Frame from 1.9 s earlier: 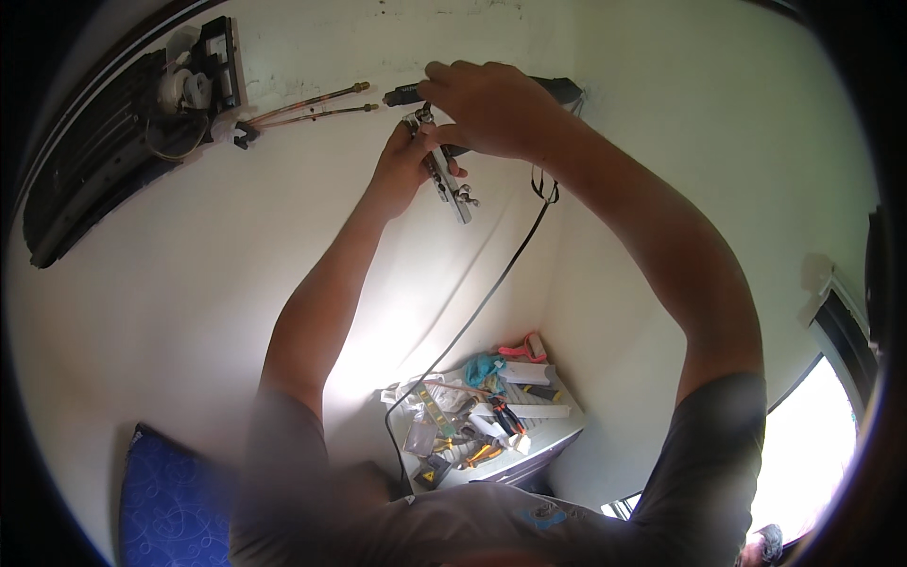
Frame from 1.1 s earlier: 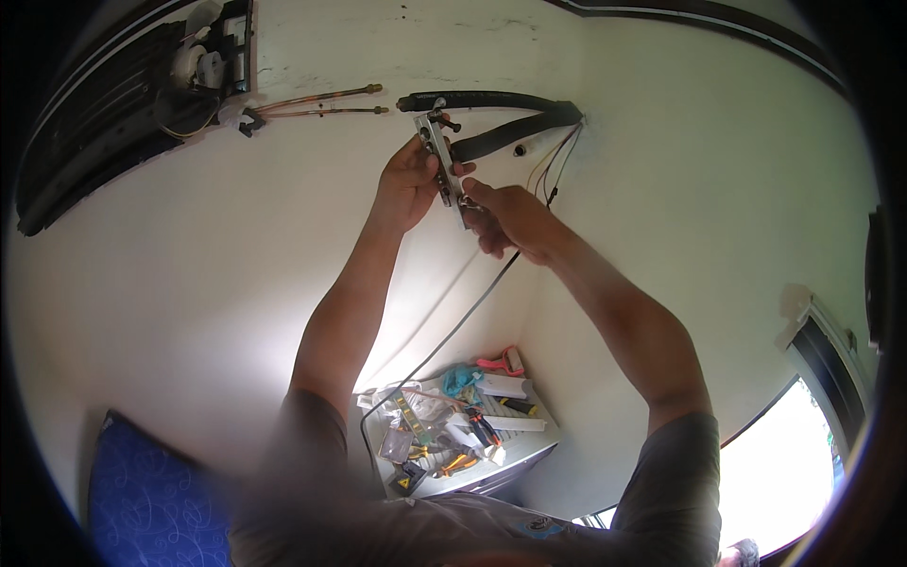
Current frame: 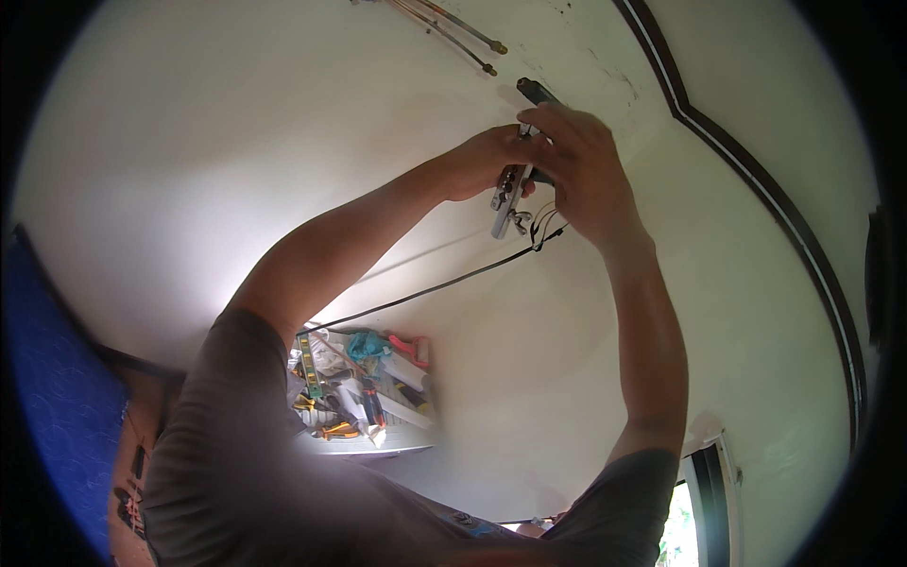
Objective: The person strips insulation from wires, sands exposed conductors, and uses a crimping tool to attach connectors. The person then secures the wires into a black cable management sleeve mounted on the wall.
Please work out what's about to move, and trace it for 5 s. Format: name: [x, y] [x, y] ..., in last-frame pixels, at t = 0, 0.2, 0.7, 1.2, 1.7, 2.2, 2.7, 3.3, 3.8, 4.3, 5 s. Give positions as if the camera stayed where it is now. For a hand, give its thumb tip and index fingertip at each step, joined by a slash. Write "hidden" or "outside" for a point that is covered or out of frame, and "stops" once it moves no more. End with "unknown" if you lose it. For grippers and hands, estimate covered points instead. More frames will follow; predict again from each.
left hand: [549, 138]/[550, 157] [554, 139]/[544, 154] [554, 139]/[556, 146] [541, 126]/[545, 145] [532, 126]/[534, 150] [528, 121]/[534, 142] [528, 129]/[530, 147] [510, 136]/[516, 140] [523, 137]/[522, 143] [528, 148]/[531, 144] [535, 143]/[533, 146]
right hand: [555, 144]/[534, 128] [585, 174]/[574, 144] [542, 194]/[532, 170] [533, 182]/[527, 164] [528, 183]/[522, 161] [527, 178]/[520, 153] [520, 178]/[513, 154] [515, 138]/[542, 130] [541, 141]/[568, 121] [538, 161]/[552, 134] [514, 199]/[512, 241]

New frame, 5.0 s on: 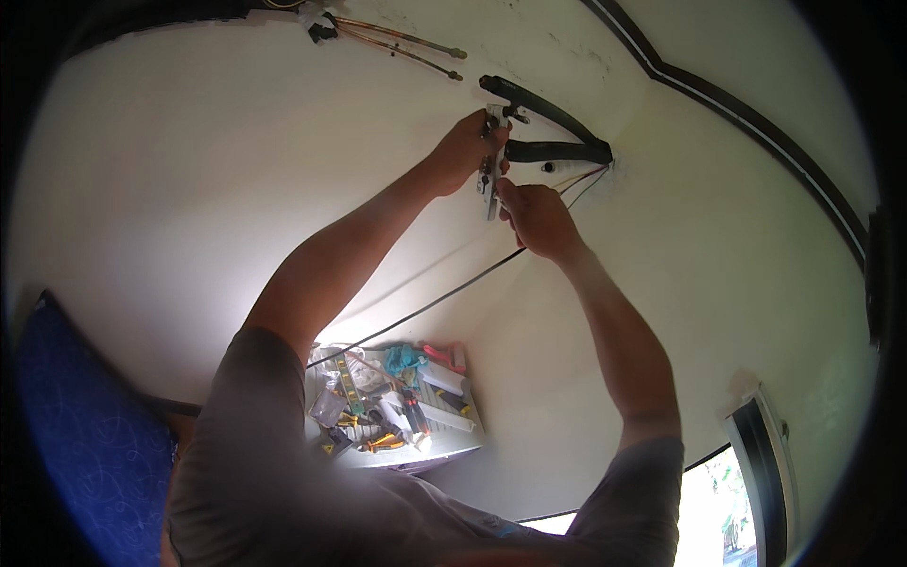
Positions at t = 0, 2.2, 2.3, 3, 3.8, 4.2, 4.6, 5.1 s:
silver flaring bar with wing nuts: [492, 162] [473, 175] [473, 175] [473, 175] [476, 163] stops
metal flaring yoke with T-handle: hidden [554, 451] [546, 440] [493, 350] [533, 192] [541, 244] [496, 172] [494, 256]
left hand: [509, 130]/[509, 134] [461, 300]/[469, 296] [482, 338]/[488, 327] [460, 322]/[459, 320] [487, 142]/[494, 179] [492, 140]/[492, 183] [483, 142]/[502, 174] [489, 138]/[489, 182]
right hand: [501, 186]/[509, 225] [575, 452]/[565, 455] [566, 439]/[557, 441] [479, 345]/[475, 336] [509, 183]/[514, 190] [538, 206]/[534, 220] [487, 181]/[494, 172] [508, 224]/[499, 232]

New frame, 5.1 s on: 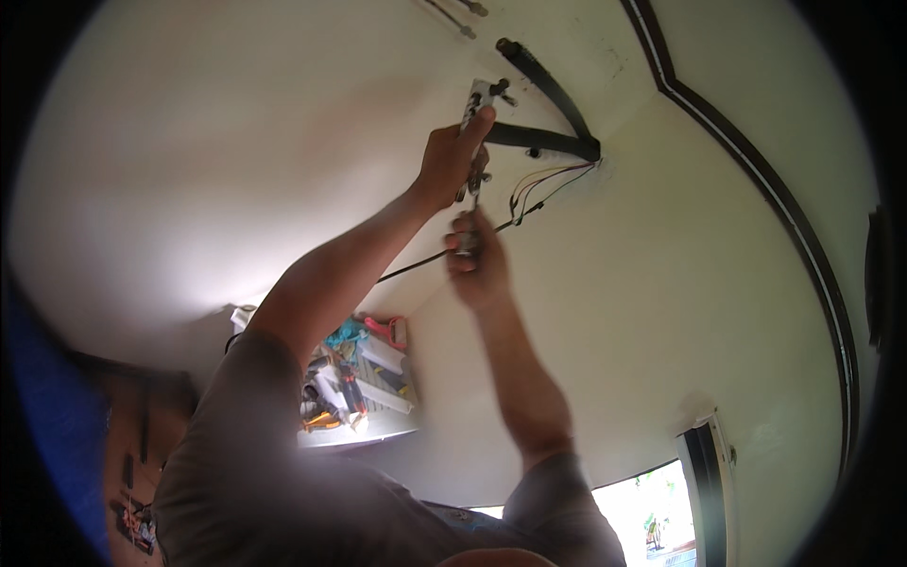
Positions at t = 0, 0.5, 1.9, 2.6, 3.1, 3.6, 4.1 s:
silver flaring bar with wing nuts: [473, 139] [467, 142] [472, 140] [480, 136] [480, 143] [462, 161] [462, 161]
metal flaring yoke with T-handle: [466, 242] [492, 142] [488, 67] [481, 157] [538, 167] [461, 298] [342, 324]
left hand: [493, 112]/[479, 161] [480, 110]/[479, 157] [485, 105]/[475, 154] [489, 110]/[496, 154] [487, 113]/[485, 164] [412, 124]/[434, 156] [344, 270]/[346, 302]
right hand: [489, 209]/[477, 217] [484, 164]/[495, 167] [489, 79]/[503, 72] [479, 162]/[490, 158] [506, 143]/[518, 155] [466, 264]/[462, 277] [335, 320]/[339, 327]

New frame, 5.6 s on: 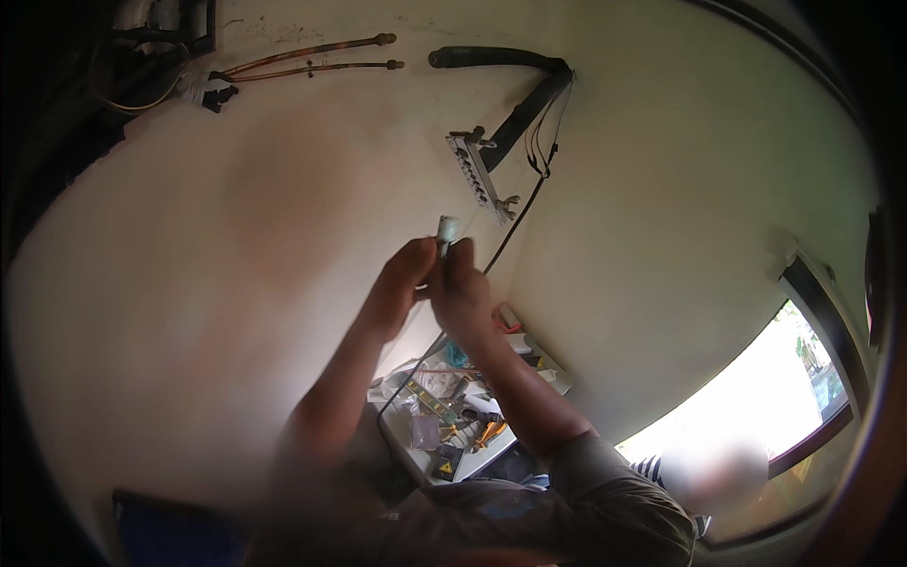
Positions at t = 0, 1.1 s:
silver flaring bar with wing nuts: [479, 177] [446, 175]
metal flaring yoke with T-handle: [445, 241] [437, 177]
left hand: [425, 237]/[439, 242] [426, 187]/[414, 179]
right hand: [428, 261]/[448, 251] [456, 183]/[445, 171]

